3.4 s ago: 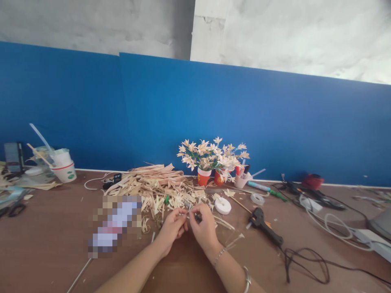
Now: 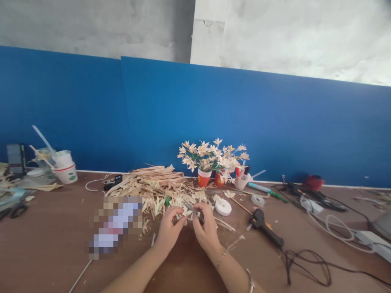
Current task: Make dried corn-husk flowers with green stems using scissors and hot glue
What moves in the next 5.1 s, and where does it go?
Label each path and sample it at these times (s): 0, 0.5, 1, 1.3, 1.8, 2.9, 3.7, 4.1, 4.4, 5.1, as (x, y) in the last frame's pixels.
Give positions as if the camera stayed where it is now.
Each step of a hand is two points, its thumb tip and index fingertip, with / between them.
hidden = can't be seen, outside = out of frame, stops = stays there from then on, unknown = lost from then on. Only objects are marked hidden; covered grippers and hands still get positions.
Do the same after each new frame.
black hot glue gun: (264, 226) (264, 226) (264, 226) (264, 226) (264, 226) (261, 222) (262, 207) (204, 218) stops
right hand: (196, 216)/(193, 209) (187, 222)/(185, 227) (185, 221)/(188, 231) (185, 222)/(189, 231) (185, 223)/(188, 232) (269, 230)/(267, 225) (248, 206)/(248, 204) (201, 218)/(205, 222) (202, 222)/(204, 224) (202, 223)/(203, 224)

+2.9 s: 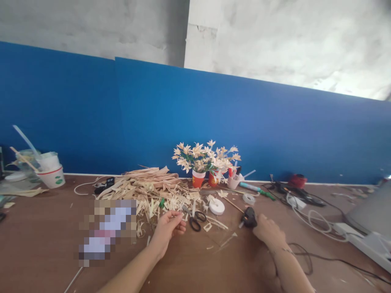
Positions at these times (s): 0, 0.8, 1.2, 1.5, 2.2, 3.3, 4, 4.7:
black hot glue gun: (252, 220) (252, 205) (199, 217) (199, 220) (199, 219) (198, 219) (199, 223) (250, 219)
left hand: (184, 215)/(181, 217) (183, 216)/(182, 220) (183, 215)/(181, 220) (184, 217)/(181, 220) (184, 216)/(181, 220) (184, 216)/(180, 221) (188, 222)/(183, 225) (182, 214)/(179, 215)
right hand: (260, 227)/(257, 222) (240, 204)/(240, 202) (196, 219)/(199, 222) (196, 223)/(199, 224) (197, 223)/(198, 224) (197, 223)/(198, 225) (201, 225)/(200, 223) (252, 226)/(249, 220)

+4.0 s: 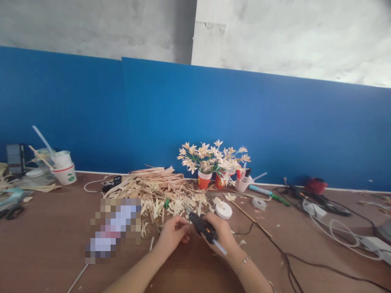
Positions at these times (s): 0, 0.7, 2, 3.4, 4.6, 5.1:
black hot glue gun: (204, 228) (261, 225) (263, 229) stops
left hand: (193, 225)/(188, 227) (187, 216)/(184, 217) (183, 216)/(182, 212) (192, 224)/(189, 220) (187, 221)/(188, 222) (182, 219)/(186, 219)
right hand: (206, 229)/(205, 227) (263, 234)/(259, 227) (193, 218)/(190, 220) (193, 217)/(190, 218) (194, 212)/(195, 220) (187, 217)/(189, 226)

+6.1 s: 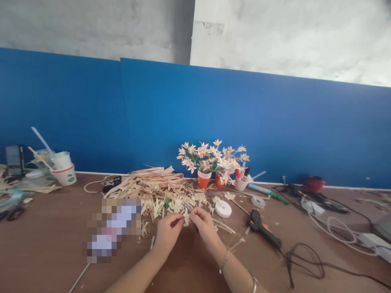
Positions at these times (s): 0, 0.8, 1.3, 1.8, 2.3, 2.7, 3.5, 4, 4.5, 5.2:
left hand: (182, 219)/(186, 220) (183, 219)/(185, 219) (183, 217)/(183, 219) (183, 216)/(184, 218) (184, 217)/(184, 217) (181, 215)/(182, 216) (179, 216)/(180, 217) (179, 216)/(180, 217) (184, 220)/(186, 221) (186, 225)/(190, 228)

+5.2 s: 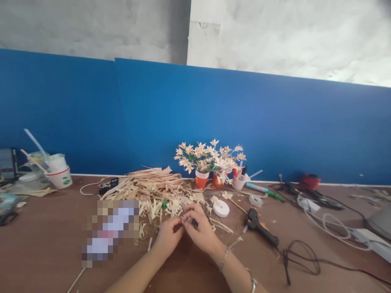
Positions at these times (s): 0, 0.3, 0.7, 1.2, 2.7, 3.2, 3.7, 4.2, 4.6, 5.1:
black hot glue gun: (259, 225) (259, 225) (259, 225) (259, 225) (262, 220) (228, 222) (199, 225) stops
left hand: (184, 225)/(188, 228) (184, 225)/(187, 229) (185, 222)/(185, 225) (187, 221)/(185, 222) (185, 218)/(184, 216) (186, 218)/(185, 215) (184, 216)/(184, 216) (184, 216)/(184, 216) (186, 217)/(186, 219) (186, 218)/(186, 219)
right hand: (188, 223)/(184, 223) (188, 224)/(183, 224) (201, 210)/(196, 204) (207, 212)/(203, 210) (260, 224)/(263, 222) (227, 224)/(227, 224) (199, 226)/(197, 223) (202, 230)/(197, 227) stops

